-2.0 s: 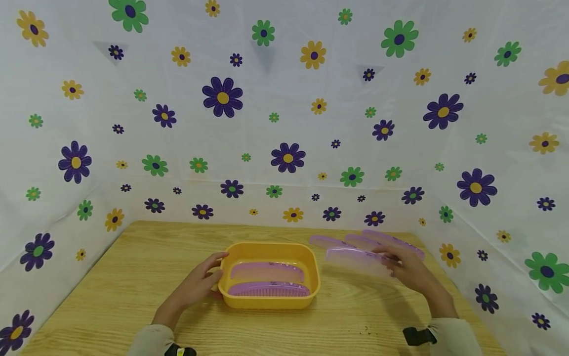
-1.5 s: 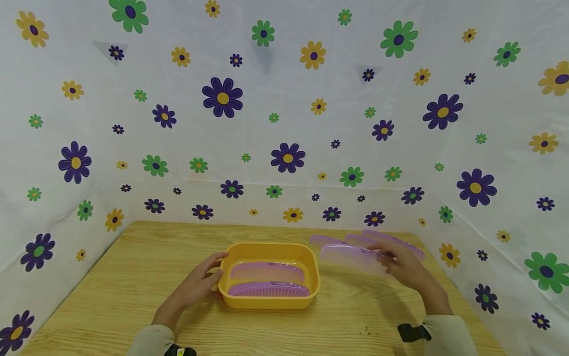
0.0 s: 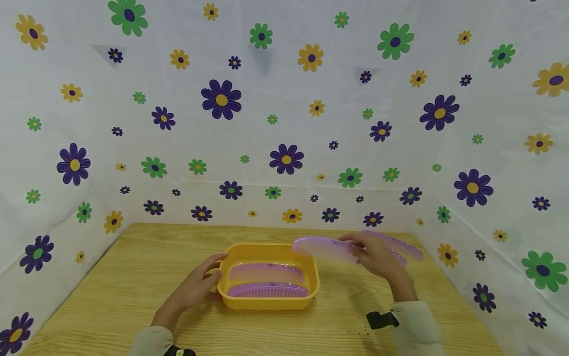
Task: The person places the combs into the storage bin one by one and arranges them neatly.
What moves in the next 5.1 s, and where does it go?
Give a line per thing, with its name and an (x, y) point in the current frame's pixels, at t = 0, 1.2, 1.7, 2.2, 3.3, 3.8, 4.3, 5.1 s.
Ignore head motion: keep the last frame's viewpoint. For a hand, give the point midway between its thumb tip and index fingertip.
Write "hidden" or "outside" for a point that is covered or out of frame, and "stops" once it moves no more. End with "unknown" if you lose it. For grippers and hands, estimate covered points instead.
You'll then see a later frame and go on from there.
translucent purple comb: (325, 247) (298, 252) (287, 255) (279, 258) (267, 263) (265, 264) (265, 266) (264, 269)
right hand: (344, 243) (316, 245) (306, 248) (300, 251) (284, 255) (281, 256) (284, 258) (281, 263)

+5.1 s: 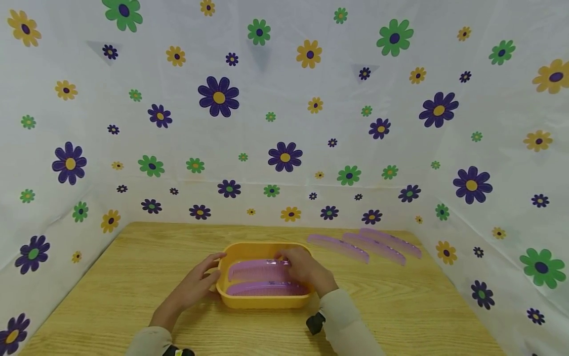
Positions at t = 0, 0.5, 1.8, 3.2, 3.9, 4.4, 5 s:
right hand: (280, 261) (284, 255) (323, 241) (342, 243) (346, 247) stops

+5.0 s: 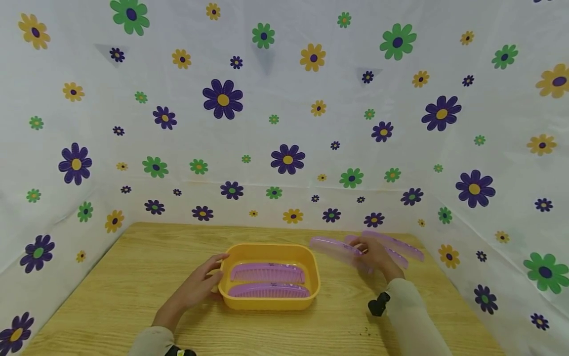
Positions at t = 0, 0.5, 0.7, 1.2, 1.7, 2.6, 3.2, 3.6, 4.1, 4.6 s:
translucent purple comb: (341, 250) (342, 251) (341, 251) (338, 252) (337, 252) (337, 253) (337, 249) (335, 246) (333, 246) (330, 246)

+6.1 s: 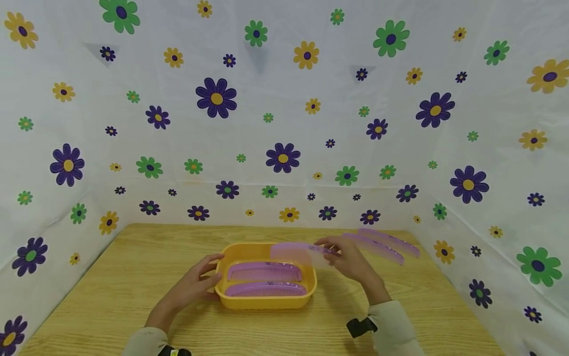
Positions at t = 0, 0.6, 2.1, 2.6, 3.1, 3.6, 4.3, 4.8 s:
translucent purple comb: (303, 252) (292, 258) (269, 270) (266, 273) (266, 278) (266, 280) (266, 283) (266, 285)
right hand: (320, 248) (310, 253) (287, 260) (281, 264) (280, 269) stops

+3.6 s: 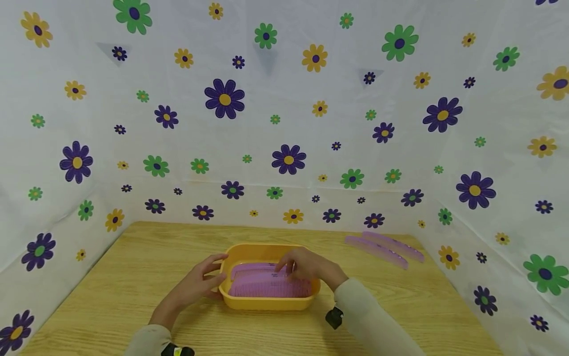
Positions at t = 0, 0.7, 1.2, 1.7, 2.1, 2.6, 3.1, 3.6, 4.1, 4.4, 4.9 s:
right hand: (283, 273) (283, 274) (285, 270) (293, 258) (308, 251) (326, 248) (340, 245) (355, 246) (369, 246) (376, 250) (382, 252)

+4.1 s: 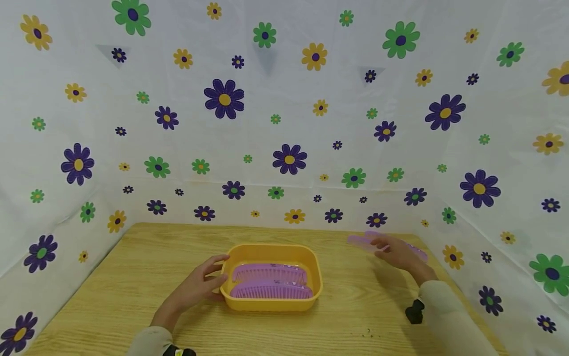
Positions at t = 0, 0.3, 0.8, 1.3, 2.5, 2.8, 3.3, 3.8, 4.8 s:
translucent purple comb: (371, 246) (371, 246) (380, 249) (380, 248) (380, 251) (381, 252) (381, 253) (379, 252) (364, 246)
right hand: (371, 245) (378, 250) (385, 252) (386, 249) (393, 255) (395, 256) (394, 255) (391, 252) (377, 241)

